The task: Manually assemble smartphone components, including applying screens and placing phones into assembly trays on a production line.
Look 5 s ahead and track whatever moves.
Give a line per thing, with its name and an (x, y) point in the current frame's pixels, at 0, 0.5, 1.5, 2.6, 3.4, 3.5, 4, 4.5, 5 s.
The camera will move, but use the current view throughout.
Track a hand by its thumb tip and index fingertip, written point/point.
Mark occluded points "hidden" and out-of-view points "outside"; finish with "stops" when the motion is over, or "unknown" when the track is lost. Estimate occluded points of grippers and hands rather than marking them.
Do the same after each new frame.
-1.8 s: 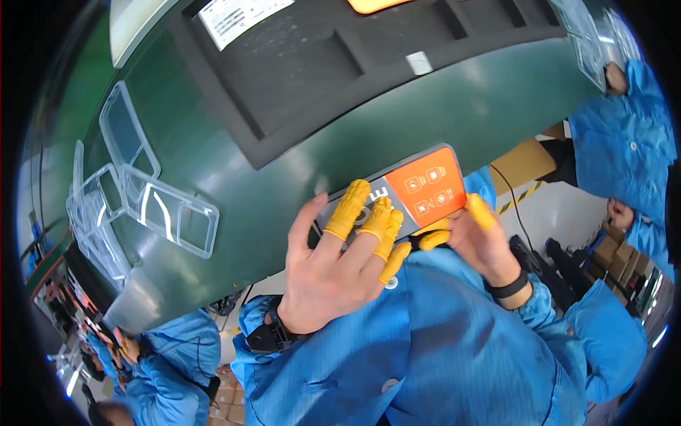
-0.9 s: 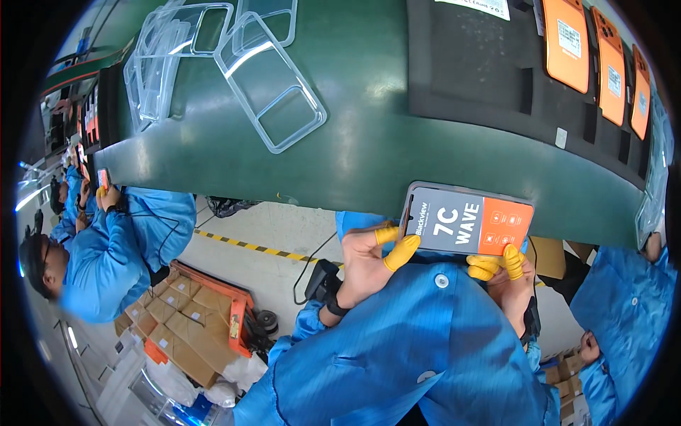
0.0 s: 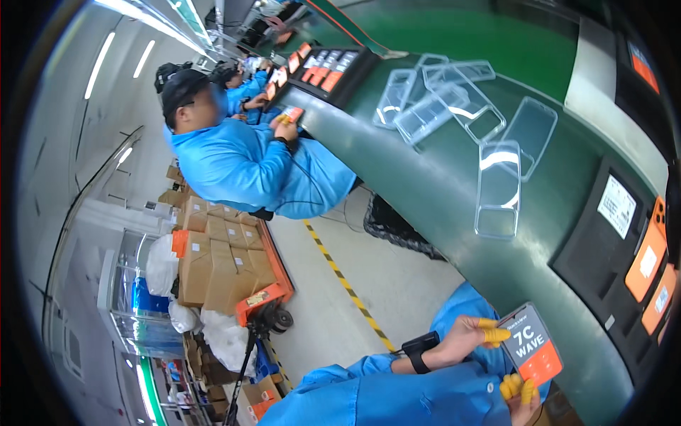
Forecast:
orange smartphone with 7C WAVE screen film in a clear case: (529, 343) (517, 344) (608, 226) stops
orange smartphone with 7C WAVE screen film: (647, 253) (647, 253) (647, 253) (647, 253) (647, 253) (647, 253) (647, 253) (650, 233) (662, 233)
clear plastic phone case: hidden hidden hidden hidden (618, 244) (611, 241) (544, 318) (536, 316) (540, 327)
left hand: (502, 333)/(507, 328) (496, 331)/(494, 314) (532, 256)/(538, 253) (520, 261)/(522, 254) (511, 337)/(519, 340) (509, 341)/(518, 336) (502, 327)/(516, 329) (495, 338)/(518, 332) (497, 348)/(520, 346)
right hand: (528, 382)/(527, 373) (497, 383)/(502, 373) (607, 259)/(609, 249) unknown

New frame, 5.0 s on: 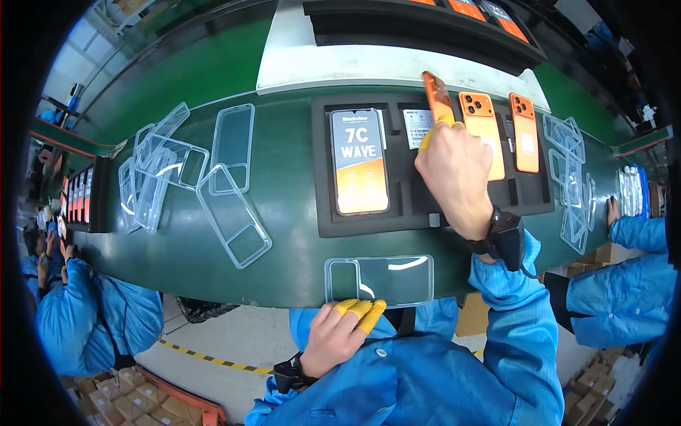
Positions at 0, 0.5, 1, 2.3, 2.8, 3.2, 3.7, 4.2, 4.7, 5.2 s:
orange smartphone with 7C WAVE screen film: (439, 109) (462, 158) (431, 262) (384, 278) (381, 276) (381, 273) (380, 267) (379, 268) (376, 264) (400, 281)
clear plastic phone case: (379, 281) (383, 273) (381, 274) (380, 261) (382, 261) (381, 265) (381, 267) (379, 268) (377, 264) (398, 282)
left hand: (361, 328)/(375, 311) (368, 316)/(386, 297) (368, 315)/(378, 301) (383, 329)/(393, 314) (382, 322)/(388, 311) (383, 322)/(387, 310) (386, 320)/(389, 307) (387, 324)/(388, 309) (359, 306)/(369, 289) (357, 299)/(388, 281)
right hand: (436, 147)/(441, 145) (499, 147)/(481, 126) (467, 338)/(407, 236) (407, 304)/(394, 278) (409, 313)/(397, 286) (408, 308)/(394, 284) (408, 300)/(397, 277) (409, 297)/(395, 276) (392, 303)/(395, 280) (395, 331)/(386, 321)

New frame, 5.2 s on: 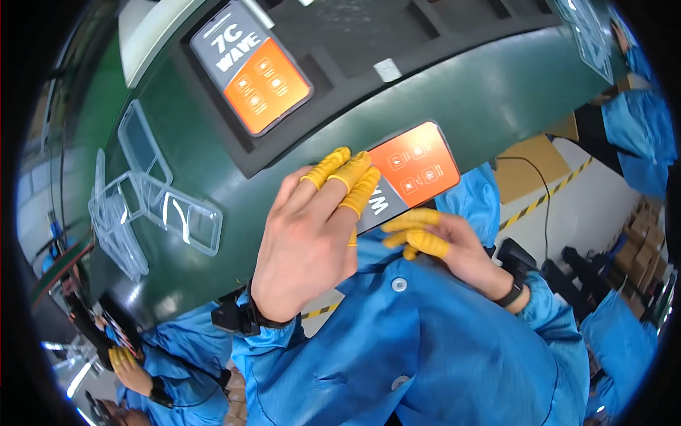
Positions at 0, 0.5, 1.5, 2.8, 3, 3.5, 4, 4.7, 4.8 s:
orange smartphone with 7C WAVE screen film: (385, 181) (403, 198) (407, 203) (405, 195) (410, 203) outside outside (347, 5) (347, 5)
clear plastic phone case: (385, 181) (403, 198) (407, 203) (405, 195) (410, 203) outside outside (347, 5) (347, 5)
left hand: (341, 227)/(370, 186) (359, 235)/(361, 228) (358, 295)/(356, 277) (340, 263)/(364, 270) (302, 281)/(337, 274) (268, 194)/(283, 203) (299, 181)/(291, 196) (294, 183)/(287, 199) (294, 180)/(287, 193)
right hand: (414, 243)/(400, 231) (423, 230)/(408, 221) (467, 190)/(455, 192) (463, 188)/(449, 193) (491, 198)/(472, 200) (402, 34)/(367, 38) (411, 30)/(370, 80) outside outside

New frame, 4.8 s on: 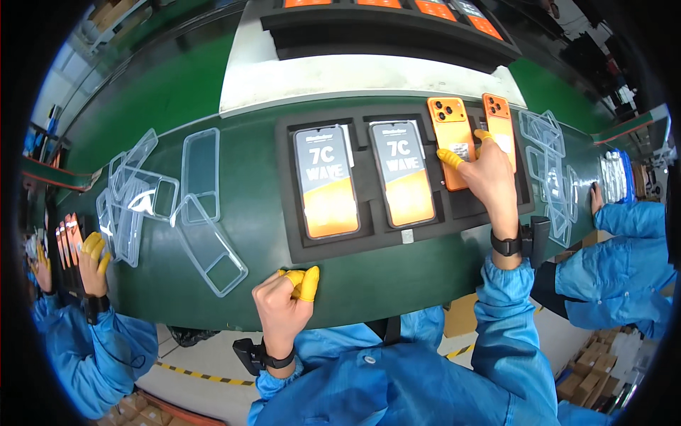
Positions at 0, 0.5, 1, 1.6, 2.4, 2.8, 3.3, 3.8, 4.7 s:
orange smartphone with 7C WAVE screen film: (452, 143) (449, 144) (449, 144) (456, 140) (375, 306) (368, 301) (367, 286) (367, 286) (376, 284)
clear plastic phone case: hidden hidden (357, 281) (359, 288) (359, 288) (359, 288) (359, 288) (364, 291) (376, 291)
left hand: (311, 274)/(301, 281) (308, 272)/(298, 282) (316, 295)/(333, 261) (347, 324)/(311, 308) (373, 348)/(376, 338) (373, 345)/(370, 331) (376, 336)/(371, 320) (376, 337)/(370, 321) (351, 304)/(371, 278)
right hand: (453, 152)/(479, 142) (545, 191)/(552, 186) (431, 297)/(416, 285) (472, 140)/(470, 134) (402, 350)/(382, 325) (397, 354)/(370, 319) (389, 325)/(375, 298) (394, 314)/(379, 294) (384, 320)/(383, 297)

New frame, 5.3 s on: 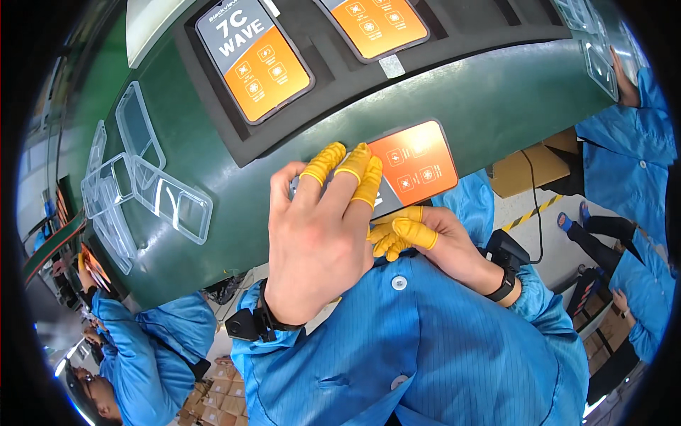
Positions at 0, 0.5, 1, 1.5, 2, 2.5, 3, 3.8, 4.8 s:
orange smartphone with 7C WAVE screen film: (381, 174) (397, 186) (397, 187) (394, 186) (391, 192) (387, 191) (401, 207) outside outside
clear plastic phone case: (381, 174) (394, 184) (393, 187) (390, 187) (382, 195) (379, 193) (394, 209) outside outside
left hand: (348, 215)/(364, 174) (365, 231)/(369, 209) (373, 230)/(374, 201) (341, 241)/(351, 208) (349, 246)/(359, 237) (348, 244)/(357, 244) (331, 295)/(334, 294) (320, 168)/(302, 196) (309, 166)/(295, 196)
right hand: (396, 224)/(374, 225) (406, 225)/(390, 223) (467, 187)/(441, 197) (460, 182)/(443, 192) (462, 181)/(444, 190) (454, 186)/(440, 193) (481, 222)/(456, 218) (496, 3)/(449, 5) outside

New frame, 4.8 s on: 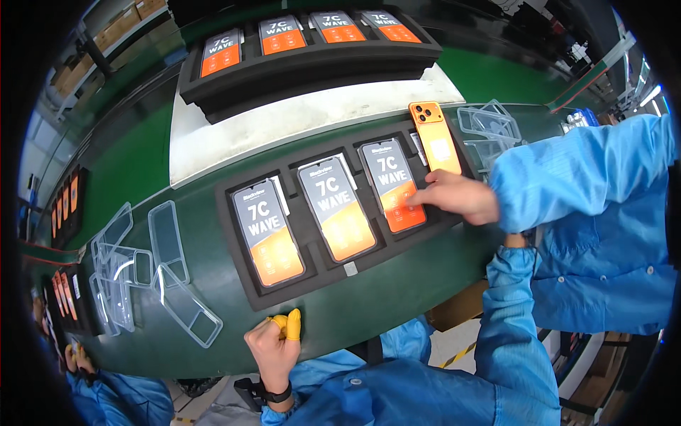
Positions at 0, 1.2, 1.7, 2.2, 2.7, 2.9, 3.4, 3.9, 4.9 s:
orange smartphone with 7C WAVE screen film: (436, 141) (436, 141) (438, 131) (461, 126) (419, 230) (378, 263) (357, 320) (339, 335) (345, 332)
clear plastic phone case: hidden (391, 311) (339, 324) (337, 327) (342, 324) (342, 324) (335, 326) (336, 309) (336, 309)
left hand: (297, 313)/(285, 331) (341, 332)/(347, 326) (292, 344)/(288, 358) (298, 353)/(292, 359) (350, 360)/(357, 348) (350, 360)/(359, 348) (349, 363)/(355, 350) (368, 381)/(374, 371) (358, 366)/(356, 349)
right hand: (409, 199)/(426, 184) (421, 341)/(412, 333) (432, 149)/(448, 138) (472, 126)/(475, 124) (443, 222)/(429, 198) (403, 254)/(385, 233) (378, 348)/(353, 288) (371, 337)/(339, 314) (372, 358)/(356, 335)

